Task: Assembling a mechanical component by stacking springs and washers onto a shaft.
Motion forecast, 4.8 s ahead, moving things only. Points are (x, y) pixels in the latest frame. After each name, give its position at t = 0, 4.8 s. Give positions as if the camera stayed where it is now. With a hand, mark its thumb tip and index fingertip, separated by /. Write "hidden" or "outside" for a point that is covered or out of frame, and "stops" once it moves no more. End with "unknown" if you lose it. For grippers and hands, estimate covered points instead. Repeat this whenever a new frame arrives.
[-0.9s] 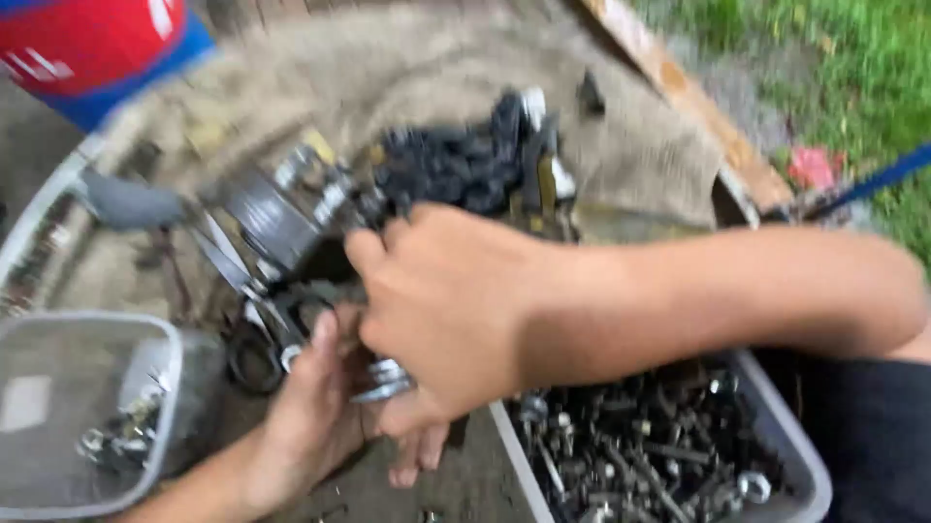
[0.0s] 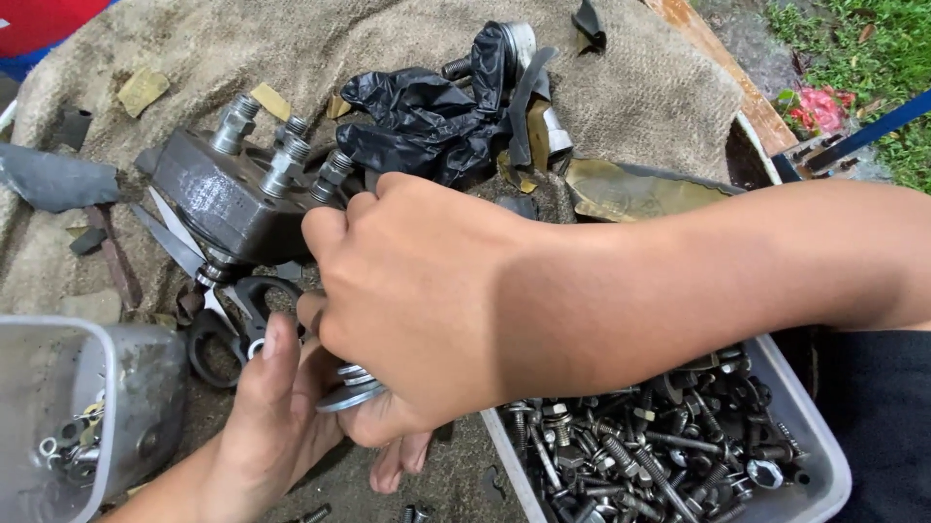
tapered stack of metal washers: (354, 388) (360, 362)
left hand: (282, 319)/(436, 320) (290, 290)/(409, 325)

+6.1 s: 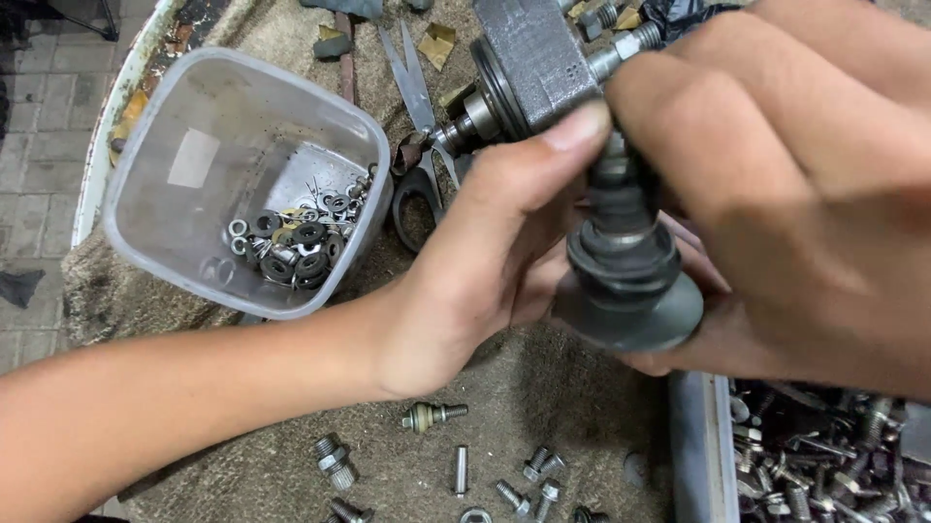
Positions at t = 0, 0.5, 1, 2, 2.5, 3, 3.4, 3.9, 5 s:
tapered stack of metal washers: (626, 254) outside outside outside outside outside outside outside outside

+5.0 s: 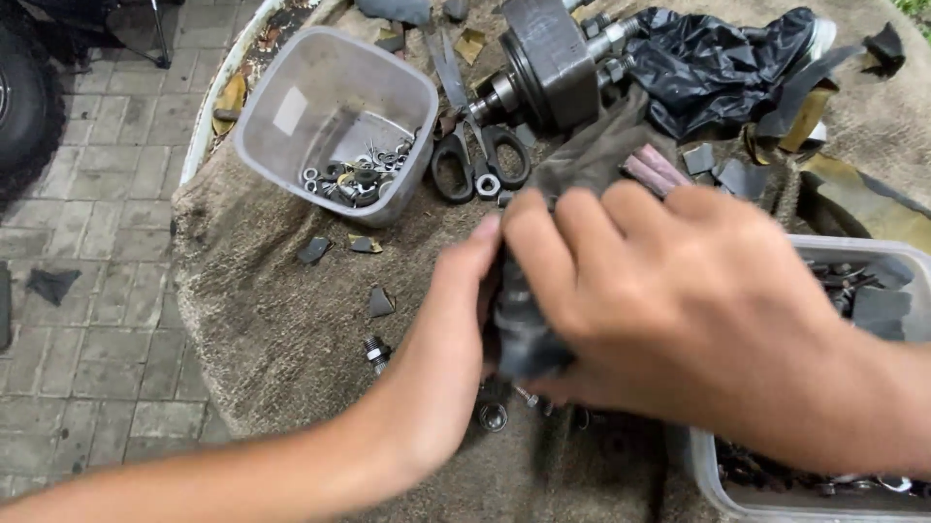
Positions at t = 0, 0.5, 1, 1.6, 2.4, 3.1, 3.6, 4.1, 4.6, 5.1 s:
tapered stack of metal washers: (525, 323) (551, 259) (565, 276) (580, 266) (543, 241) (565, 257) (557, 262) (558, 264) (563, 257) (526, 262)
left hand: (494, 218)/(556, 215) (531, 173)/(580, 239) (522, 212)/(563, 232) (550, 188)/(618, 204) (592, 219)/(585, 154) (589, 287)/(602, 202) (582, 284)/(596, 189) (579, 279)/(594, 210) (617, 268)/(620, 243) (586, 307)/(597, 306)
right hand: (521, 290)/(542, 208) (559, 262)/(545, 166) (561, 285)/(521, 206) (603, 280)/(560, 243) (631, 270)/(591, 287) (606, 275)/(586, 250) (652, 279)/(565, 240) (674, 316)/(574, 239) (623, 291)/(574, 204) (602, 314)/(554, 260)

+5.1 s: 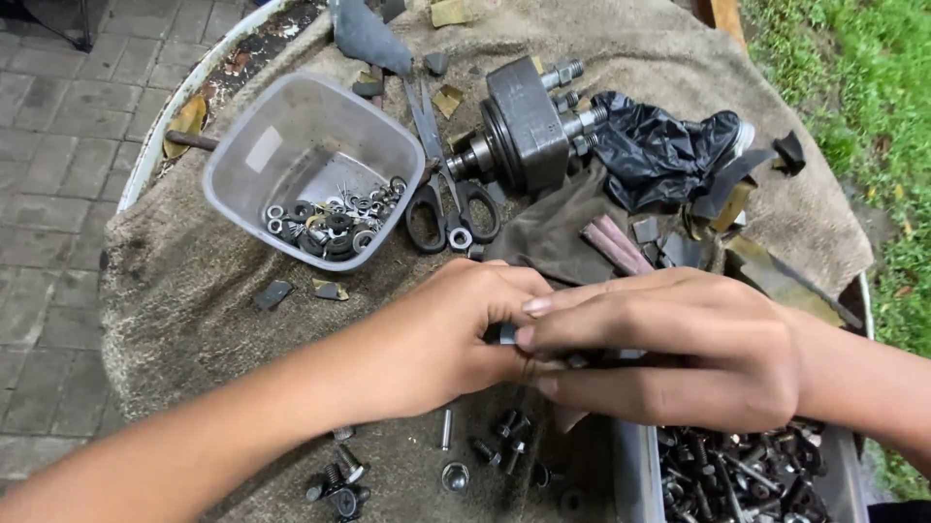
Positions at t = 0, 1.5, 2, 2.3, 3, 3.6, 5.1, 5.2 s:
tapered stack of metal washers: (506, 336) (544, 328) (540, 330) (539, 358) hidden hidden (527, 336) (523, 347)
left hand: (558, 379)/(568, 378) (486, 356)/(468, 305) (445, 330)/(469, 339) (568, 335)/(567, 325) (548, 314)/(526, 335) (591, 345)/(551, 375) (546, 361)/(558, 355) (541, 371)/(555, 358)
right hand: (584, 401)/(540, 345) (589, 343)/(567, 309) (598, 338)/(576, 306) (607, 341)/(587, 234) (611, 340)/(590, 265) (608, 353)/(591, 330) (603, 361)/(592, 344) (603, 365)/(592, 351)

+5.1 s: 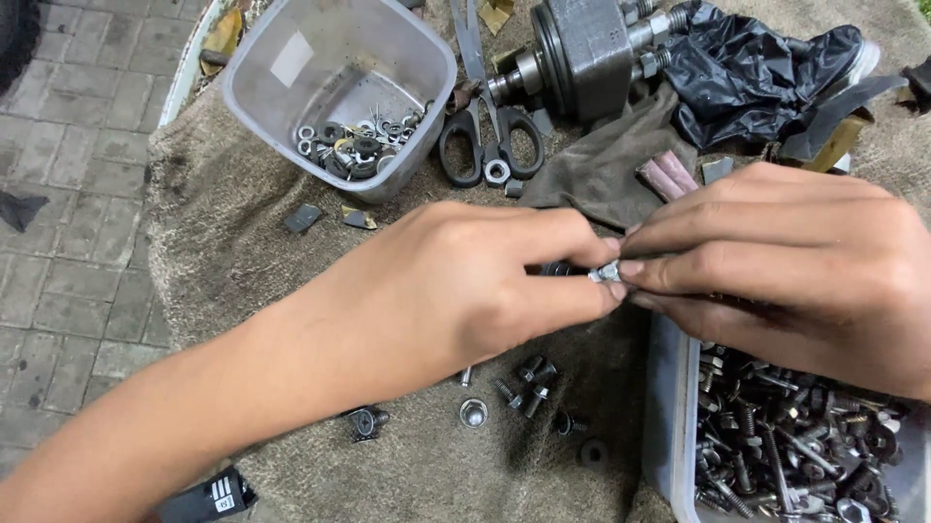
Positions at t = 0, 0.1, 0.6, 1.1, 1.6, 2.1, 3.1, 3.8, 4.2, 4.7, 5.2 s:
tapered stack of metal washers: (560, 273) (554, 284) (561, 281) (572, 293) (584, 306) (580, 304) (571, 284) (565, 280) (567, 273) (574, 278) (580, 286)
small silver bolt: (605, 272) (602, 282) (603, 272) hidden hidden hidden hidden hidden (613, 303) (608, 266) (615, 260)
left hand: (578, 299)/(592, 293) (571, 310)/(589, 296) (603, 306)/(575, 302) (605, 273)/(609, 277) (583, 271)/(594, 278) (574, 265)/(580, 266) (615, 284)/(608, 221) (609, 326)/(622, 287) (603, 309)/(624, 277) (597, 270)/(616, 249) (608, 269)/(619, 248)
right hand: (646, 306)/(634, 286) (645, 310)/(634, 293) (645, 302)/(633, 283) (644, 307)/(632, 283) (642, 306)/(644, 289) (633, 296)/(652, 289) (625, 294)/(614, 260) (637, 321)/(633, 299) (638, 331)/(619, 305) (630, 299)/(626, 268) (634, 293)/(624, 267)

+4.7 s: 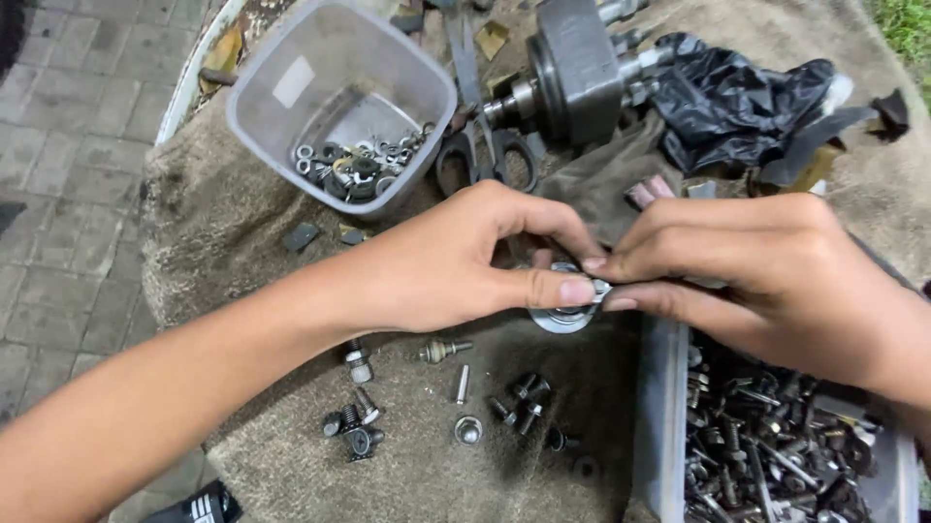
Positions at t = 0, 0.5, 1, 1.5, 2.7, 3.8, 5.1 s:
left hand: (589, 292)/(606, 270) (599, 291)/(609, 270) (597, 291)/(596, 278) (595, 295)/(604, 276) (604, 292)/(610, 281) (599, 284)/(652, 261) (598, 373)/(644, 270)
right hand: (619, 319)/(616, 289) (624, 314)/(615, 289) (620, 307)/(608, 280) (620, 308)/(609, 280) (632, 314)/(614, 273) (637, 323)/(610, 276) (641, 338)/(607, 274)

